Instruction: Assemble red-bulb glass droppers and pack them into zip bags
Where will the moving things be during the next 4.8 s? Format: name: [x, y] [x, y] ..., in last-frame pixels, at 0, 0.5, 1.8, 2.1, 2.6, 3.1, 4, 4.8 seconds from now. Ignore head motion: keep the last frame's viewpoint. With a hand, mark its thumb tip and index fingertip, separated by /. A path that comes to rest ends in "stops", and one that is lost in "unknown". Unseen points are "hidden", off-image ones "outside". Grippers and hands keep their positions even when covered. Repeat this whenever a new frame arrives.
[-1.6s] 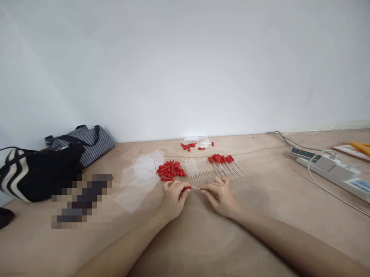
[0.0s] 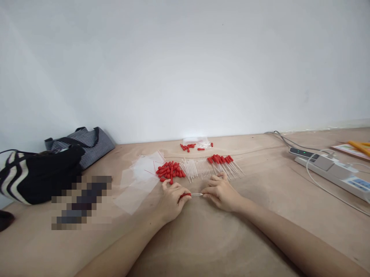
red rubber bulb: [186, 195] [209, 162] hidden [212, 179] [210, 174] stops
glass dropper tube: [198, 195] [215, 170] hidden hidden [217, 179] stops
red rubber bulb: hidden hidden [185, 180] [189, 195] [188, 194] [189, 189] [186, 190] [188, 194]
glass dropper tube: hidden hidden hidden [206, 179] [205, 189] [201, 191] [198, 191] [199, 194]
left hand: [190, 195]/[190, 197] [182, 188]/[182, 179] [184, 181]/[187, 181] [183, 196]/[189, 200] [190, 197]/[191, 193] [188, 191]/[190, 191] [190, 191]/[191, 191] [192, 193]/[193, 195]
right hand: [204, 194]/[203, 197] [214, 170]/[215, 176] [207, 165]/[210, 169] [210, 181]/[212, 183] [211, 191]/[209, 188] [209, 190]/[209, 193] [207, 193]/[202, 194] [207, 193]/[200, 195]

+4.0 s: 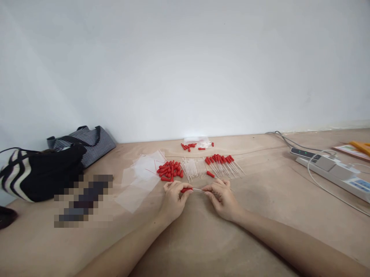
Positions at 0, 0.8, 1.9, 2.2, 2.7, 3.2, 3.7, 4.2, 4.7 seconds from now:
red rubber bulb: [210, 174] [210, 174] [210, 174] [210, 174] [210, 174] [225, 173] [228, 165] hidden hidden
red rubber bulb: [187, 189] [188, 193] [195, 176] [210, 160] hidden hidden hidden hidden hidden
glass dropper tube: [199, 190] [199, 193] [204, 180] [216, 166] hidden hidden hidden hidden hidden
left hand: [191, 190]/[191, 190] [193, 193]/[194, 194] [188, 193]/[187, 176] [186, 192]/[186, 182] [186, 193]/[187, 188] [186, 193]/[187, 191] [186, 193]/[187, 192] [184, 176]/[181, 176] [179, 176]/[178, 178]
right hand: [207, 192]/[202, 194] [207, 193]/[200, 195] [208, 182]/[211, 187] [214, 163]/[218, 171] [216, 173]/[224, 178] [223, 176]/[227, 184] [224, 165]/[227, 172] [207, 166]/[210, 170] [208, 168]/[208, 170]

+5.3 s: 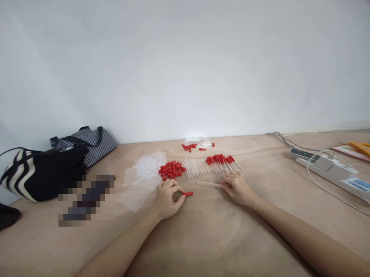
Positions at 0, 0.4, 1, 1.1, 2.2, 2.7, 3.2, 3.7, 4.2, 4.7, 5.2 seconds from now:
red rubber bulb: [188, 193] [188, 193] [189, 187] [189, 187] [189, 194] [191, 195] [191, 192] [190, 193] [204, 168] [229, 161] hidden
glass dropper tube: [209, 184] [209, 187] [204, 185] [203, 185] [199, 193] [199, 194] [201, 192] [200, 192] [216, 171] [236, 168] hidden
left hand: [182, 195]/[184, 195] [189, 195]/[191, 193] [188, 189]/[191, 188] [188, 188]/[191, 188] [193, 194]/[194, 196] [195, 197]/[195, 196] [194, 194]/[194, 194] [193, 192]/[193, 195] [187, 188]/[185, 176] [184, 189]/[185, 182] [180, 180]/[180, 178]
right hand: [219, 184]/[221, 189] [216, 191]/[216, 187] [210, 184]/[211, 188] [209, 185]/[210, 188] [205, 192]/[202, 195] [203, 191]/[203, 199] [204, 190]/[204, 196] [203, 191]/[203, 197] [222, 174]/[218, 174] [236, 169]/[235, 172] [226, 169]/[225, 170]

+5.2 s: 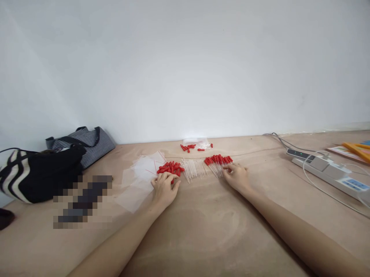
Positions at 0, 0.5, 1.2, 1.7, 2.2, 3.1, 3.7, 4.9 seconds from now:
red rubber bulb: hidden hidden [184, 194] [179, 198] [189, 188] [188, 193] [188, 195] [183, 191]
glass dropper tube: hidden hidden [204, 179] [207, 186] [200, 187] [197, 192] [198, 194] [196, 190]
left hand: [178, 181]/[178, 179] [185, 170]/[185, 171] [184, 196]/[185, 200] [182, 200]/[179, 196] [189, 189]/[191, 188] [191, 193]/[193, 195] [193, 194]/[193, 197] [189, 191]/[188, 192]
right hand: [224, 170]/[223, 170] [207, 168]/[209, 170] [212, 180]/[213, 181] [208, 189]/[211, 186] [207, 186]/[207, 190] [203, 193]/[200, 195] [203, 194]/[201, 198] [207, 191]/[202, 192]

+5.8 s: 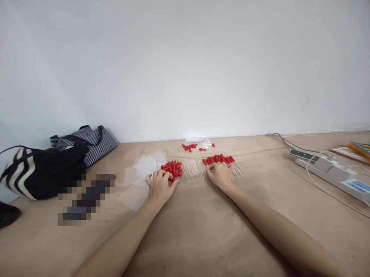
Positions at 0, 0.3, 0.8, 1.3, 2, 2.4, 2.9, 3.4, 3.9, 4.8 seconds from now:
red rubber bulb: hidden [171, 179] [185, 188] [187, 193] [189, 189] [189, 191] [189, 195] [190, 199] [189, 192] [206, 162]
glass dropper tube: hidden hidden [204, 171] [205, 190] [201, 189] [198, 192] [199, 195] [199, 198] [199, 194] [212, 170]
left hand: [177, 180]/[172, 180] [174, 179]/[171, 181] [183, 189]/[181, 190] [189, 195]/[191, 192] [190, 190]/[191, 190] [190, 191]/[192, 192] [193, 195]/[194, 199] [195, 199]/[195, 201] [192, 193]/[193, 191] [181, 176]/[180, 174]
right hand: [209, 169]/[211, 171] [205, 167]/[207, 169] [209, 172]/[210, 176] [212, 192]/[210, 187] [207, 191]/[207, 194] [204, 195]/[201, 196] [209, 196]/[202, 197] [203, 196]/[202, 201] [207, 194]/[204, 197] [210, 168]/[216, 175]

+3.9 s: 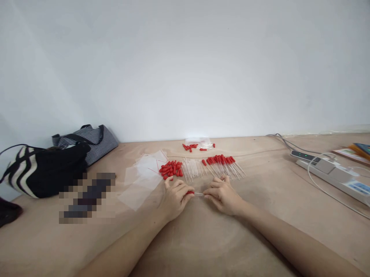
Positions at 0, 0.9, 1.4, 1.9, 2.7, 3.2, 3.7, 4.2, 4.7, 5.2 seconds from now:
red rubber bulb: [189, 192] [206, 162] hidden hidden hidden hidden hidden hidden hidden hidden
glass dropper tube: [199, 194] [212, 170] hidden hidden hidden hidden hidden hidden hidden hidden
red rubber bulb: hidden hidden [185, 176] [189, 193] [189, 191] [190, 189] [189, 196] [191, 196] [189, 194] [208, 163]
glass dropper tube: hidden hidden hidden [210, 170] [204, 190] [201, 190] [198, 194] [199, 196] [200, 194] [213, 170]
left hand: [192, 193]/[193, 191] [181, 176]/[180, 173] [184, 179]/[185, 178] [187, 200]/[191, 192] [190, 192]/[193, 192] [190, 191]/[193, 190] [194, 194]/[194, 196] [196, 195]/[196, 199] [192, 196]/[191, 198] [178, 185]/[177, 176]
right hand: [207, 194]/[204, 197] [210, 168]/[217, 175] [207, 168]/[208, 171] [211, 172]/[214, 174] [210, 189]/[210, 191] [207, 191]/[206, 194] [204, 194]/[202, 196] [202, 194]/[202, 198] [205, 193]/[204, 195] [215, 170]/[216, 175]

